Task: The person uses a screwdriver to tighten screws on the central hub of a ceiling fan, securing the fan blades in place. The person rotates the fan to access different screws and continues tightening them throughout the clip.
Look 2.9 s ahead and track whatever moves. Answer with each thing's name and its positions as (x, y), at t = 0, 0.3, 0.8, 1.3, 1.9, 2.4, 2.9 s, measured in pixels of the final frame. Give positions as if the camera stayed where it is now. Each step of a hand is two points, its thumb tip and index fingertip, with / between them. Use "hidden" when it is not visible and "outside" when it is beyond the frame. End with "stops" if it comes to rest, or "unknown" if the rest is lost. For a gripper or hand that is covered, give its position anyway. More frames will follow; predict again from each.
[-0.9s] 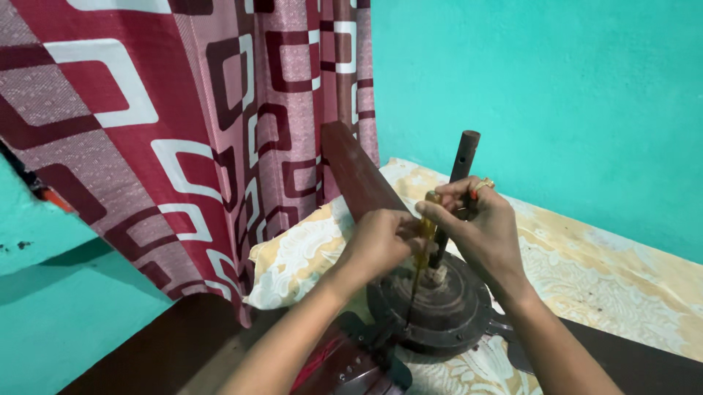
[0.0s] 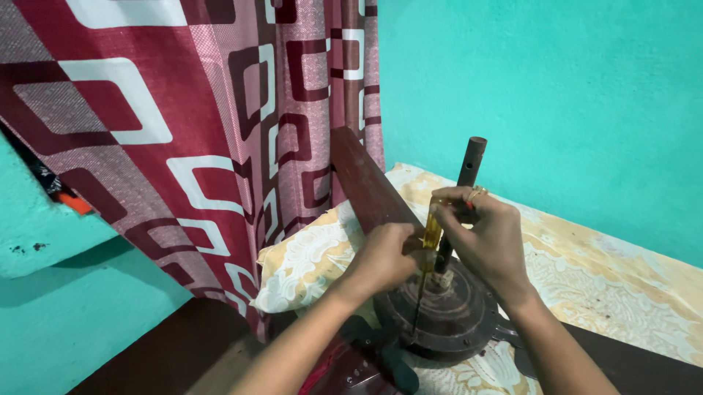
left hand: (432, 254)/(421, 240) (437, 258)/(424, 241) (435, 265)/(423, 249) (433, 261)/(429, 251) (433, 262)/(420, 244) (441, 266)/(425, 245) (440, 268)/(423, 250)
right hand: (433, 205)/(436, 192) (429, 207)/(442, 197) (429, 209)/(441, 207) (427, 215)/(440, 198) (431, 207)/(443, 193) (432, 213)/(442, 198) (435, 217)/(441, 191)

